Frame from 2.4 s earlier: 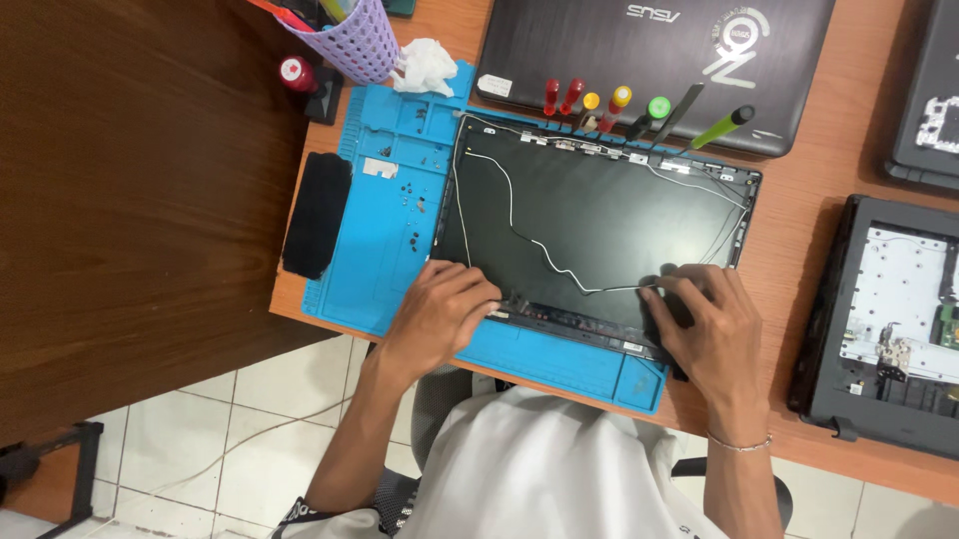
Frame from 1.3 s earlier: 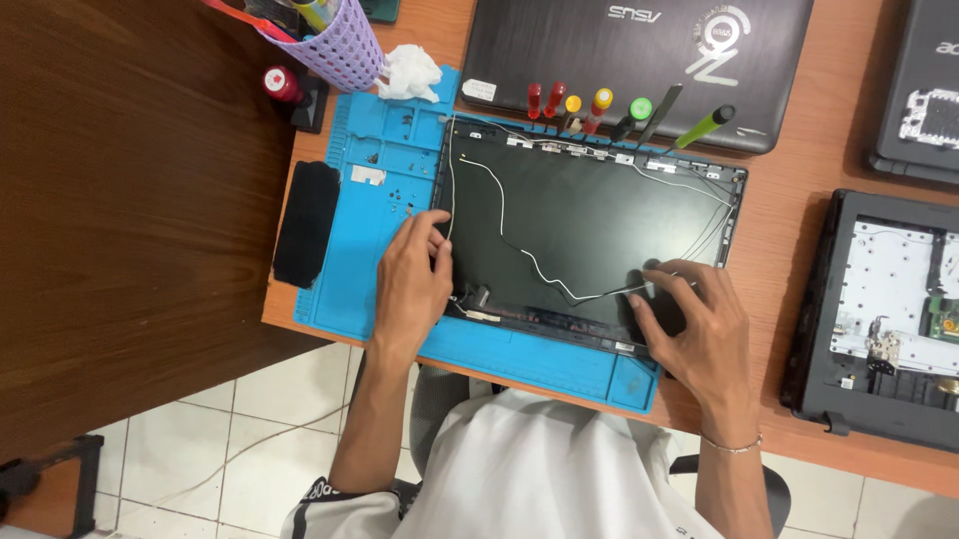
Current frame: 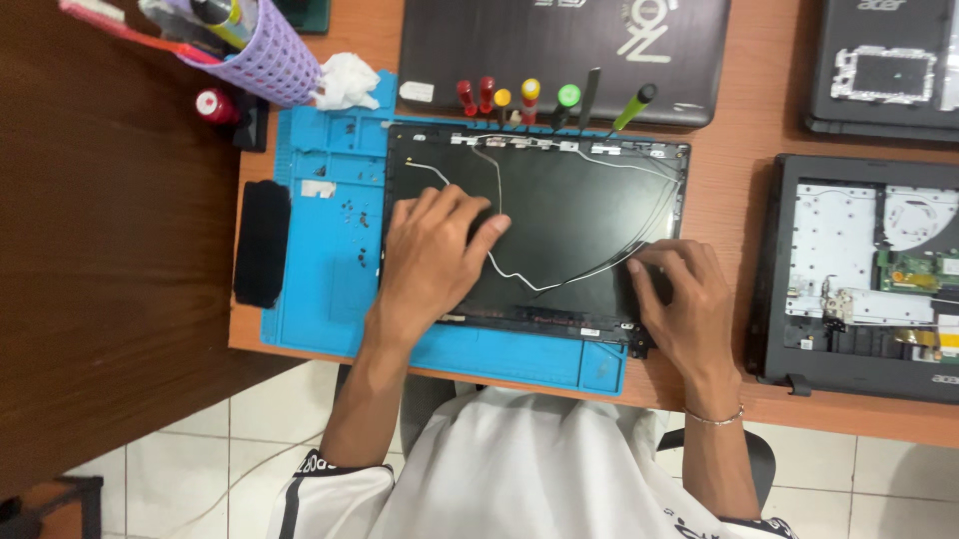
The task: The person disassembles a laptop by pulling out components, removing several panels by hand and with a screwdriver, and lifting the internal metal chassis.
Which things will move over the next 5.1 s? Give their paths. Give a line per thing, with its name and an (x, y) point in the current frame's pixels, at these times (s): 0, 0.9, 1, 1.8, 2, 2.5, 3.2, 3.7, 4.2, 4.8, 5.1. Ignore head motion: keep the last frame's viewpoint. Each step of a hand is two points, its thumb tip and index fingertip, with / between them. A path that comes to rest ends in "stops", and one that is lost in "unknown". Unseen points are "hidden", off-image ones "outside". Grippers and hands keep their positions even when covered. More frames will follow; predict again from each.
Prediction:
laptop screen assembly with loose wires: (533, 237) (535, 236) (534, 236) (535, 236) (535, 238) (533, 242) (557, 265) (717, 311) outside outside outside
left hand: (503, 222)/(486, 209) (396, 244)/(389, 227) (392, 246)/(389, 231) (391, 239)/(388, 221) (381, 236)/(376, 218) (383, 229)/(379, 221) (390, 248)/(387, 235) (531, 270)/(524, 260) (776, 302)/(775, 283) (809, 276)/(797, 260) (816, 276)/(803, 260)
right hand: (634, 264)/(642, 257) (665, 253)/(686, 227) (665, 254)/(686, 227) (665, 253)/(684, 225) (673, 253)/(687, 227) (675, 266)/(691, 234) (721, 290)/(751, 249) (923, 361)/outside outside outside outside

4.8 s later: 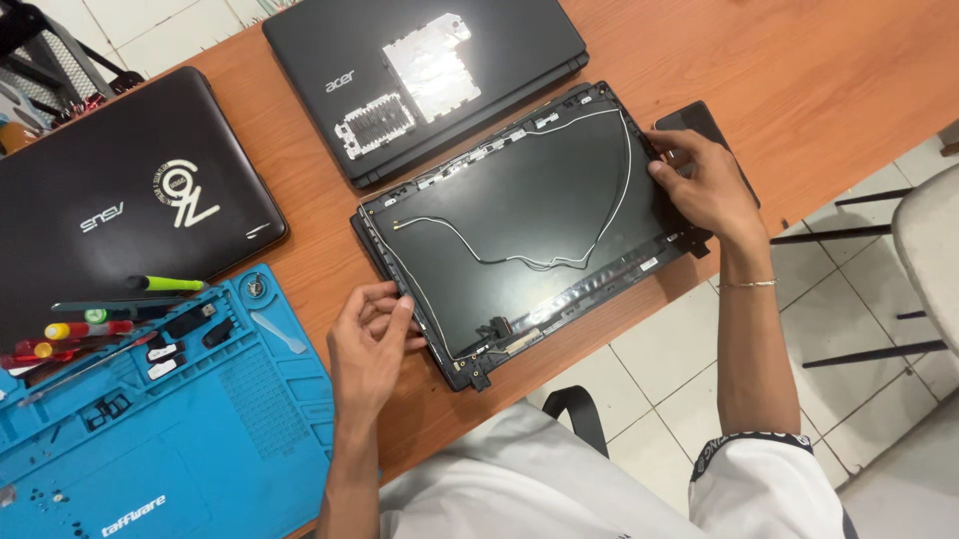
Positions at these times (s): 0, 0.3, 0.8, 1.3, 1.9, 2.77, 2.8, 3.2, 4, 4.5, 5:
left hand: (406, 299)/(402, 288) (406, 297)/(402, 288) (402, 297)/(397, 289) (401, 301)/(390, 276) (407, 296)/(397, 267) (410, 301)/(395, 270) (410, 301)/(396, 269) (414, 305)/(397, 270) (410, 298)/(402, 274) (414, 295)/(404, 268) (425, 300)/(406, 264)
right hand: (650, 166)/(649, 133) (643, 164)/(638, 132) (636, 163)/(635, 137) (639, 150)/(630, 136) (640, 151)/(637, 143) (634, 152)/(634, 125) stops

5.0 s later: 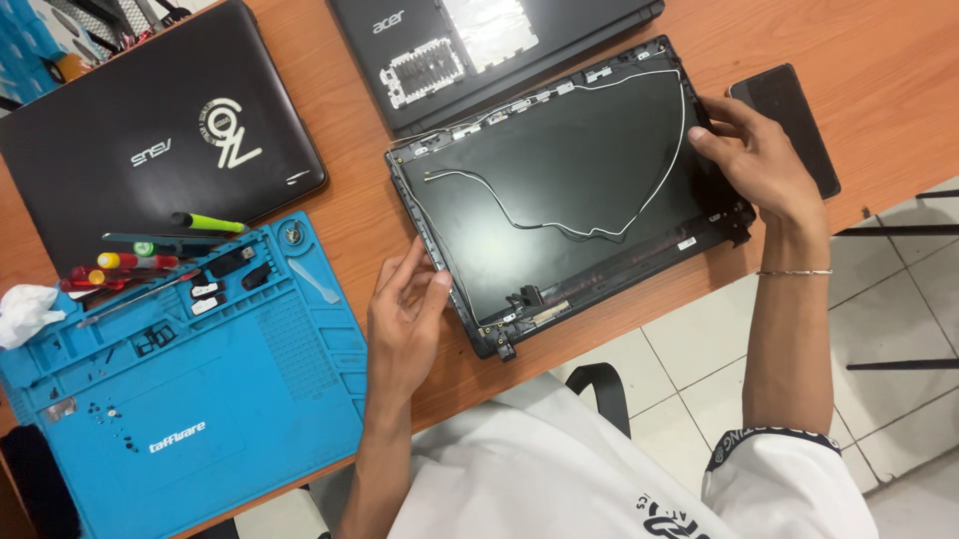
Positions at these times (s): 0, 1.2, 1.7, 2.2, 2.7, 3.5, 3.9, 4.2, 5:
blue silicone repair mat: (190, 389) (190, 389) (190, 389) (190, 389) (175, 416) (195, 409) (204, 402) (229, 386) (179, 397)
flat black rounded pad: (36, 482) (36, 482) (36, 482) (36, 482) (36, 482) (36, 482) (46, 492) (52, 498) (69, 489)
left hand: (445, 276)/(430, 234) (403, 269)/(413, 285) (310, 305)/(324, 319) (225, 404)/(227, 392) (44, 527)/(37, 520) (60, 520)/(41, 517) (65, 515)/(51, 511) (68, 518)/(16, 534) (85, 533)/outside
right hand: (694, 135)/(702, 101) (702, 121)/(716, 79) (527, 199)/(530, 194) (324, 330)/(318, 299) (313, 316)/(324, 301) (303, 300)/(322, 288) (320, 288)/(337, 280) (296, 300)/(299, 287) outside/(128, 532)

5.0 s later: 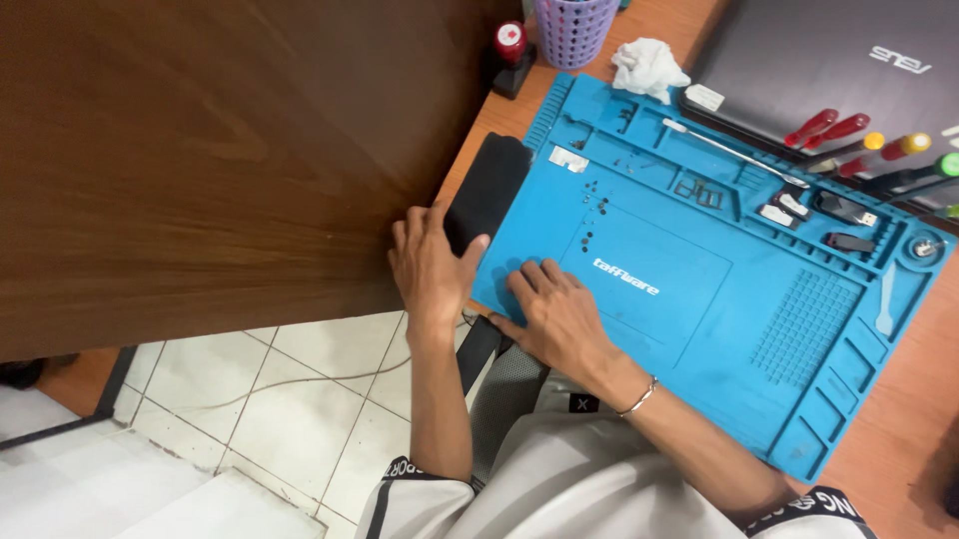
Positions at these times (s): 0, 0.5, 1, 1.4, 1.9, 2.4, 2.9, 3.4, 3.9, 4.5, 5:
flat black rounded pad: (485, 193) (489, 195) (454, 186) (465, 199) (491, 205) hidden hidden hidden hidden hidden hidden
left hand: (486, 246)/(445, 206) (500, 248)/(445, 208) (421, 209)/(424, 211) (428, 217)/(430, 212) (471, 241)/(474, 233) (476, 223)/(485, 217) (485, 223)/(484, 205) (486, 221)/(488, 202) (533, 166)/(522, 137) (537, 172)/(527, 140) (670, 216)/(674, 205)
right hand: (495, 318)/(517, 287) (499, 321)/(518, 297) (501, 318)/(517, 312) (510, 320)/(526, 318) (512, 327)/(528, 326) (503, 328)/(515, 322) (541, 344)/(543, 319) (548, 344)/(552, 313) (790, 337)/(802, 316) (821, 362)/(822, 335) (857, 352)/(862, 348)

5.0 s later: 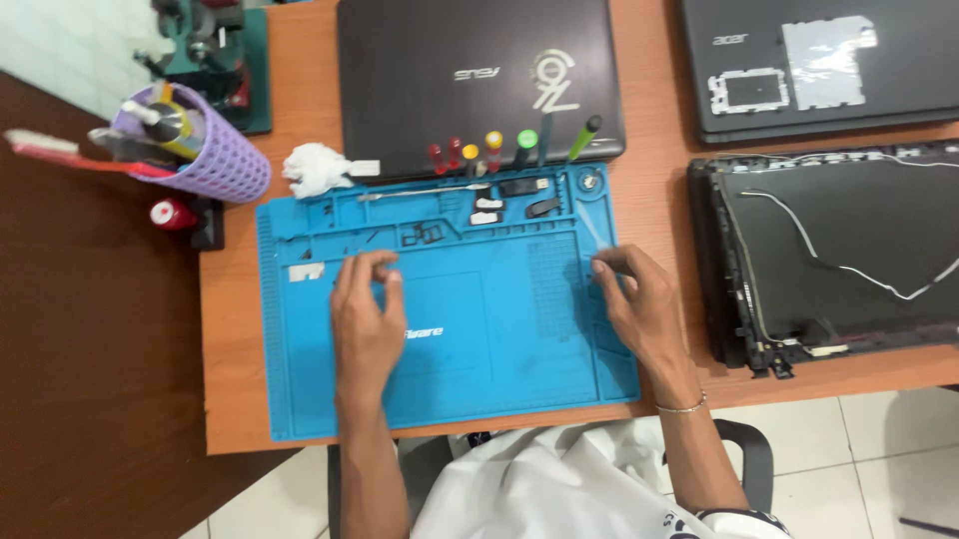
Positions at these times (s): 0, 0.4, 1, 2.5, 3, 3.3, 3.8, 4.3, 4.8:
small perforated metal bracket: (748, 90) (748, 90) (748, 90) (709, 92) (702, 105) (707, 111) (778, 169) (833, 216) (832, 236)
large silver metal plate: (827, 61) (827, 61) (827, 61) (784, 71) (781, 68) (789, 73) (839, 180) (878, 220) (888, 232)
left hand: (394, 276)/(394, 264) (533, 230)/(522, 239) (707, 132)/(705, 137) (717, 93)/(691, 64) (706, 104)/(684, 80) (712, 105)/(690, 79) (785, 158)/(766, 140) (854, 211)/(831, 189) (777, 77)/(751, 96)
right hand: (597, 267)/(600, 260) (628, 248)/(633, 243) (858, 128)/(858, 117) (801, 112)/(873, 43) (796, 119)/(867, 46) (812, 99)/(862, 56) (900, 192)/(895, 182) (934, 242)/(944, 229) outside

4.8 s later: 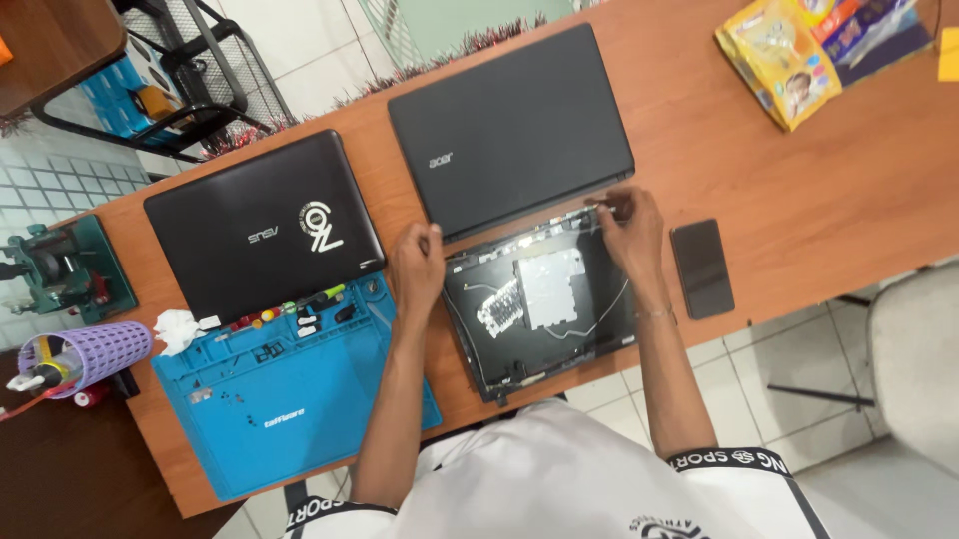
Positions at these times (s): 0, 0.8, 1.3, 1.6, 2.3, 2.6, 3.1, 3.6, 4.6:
dark gray Acer laptop: (511, 132) (506, 150) (492, 148) (463, 208) (301, 437) (321, 458) (336, 447) (337, 430) (332, 417)
left hand: (437, 230)/(429, 242) (449, 189)/(401, 184) (374, 183)/(375, 176) (274, 274)/(293, 231) (155, 522)/(139, 448) (208, 525)/(215, 493) (240, 477)/(239, 466) (243, 452)/(229, 437) (248, 433)/(234, 424)
right hand: (601, 205)/(612, 193) (603, 135)/(606, 128) (648, 128)/(612, 119) (637, 171)/(616, 137) (439, 373)/(423, 307) (395, 406)/(406, 355) (394, 409)/(406, 377) (412, 399)/(424, 368) (394, 374)/(417, 346)

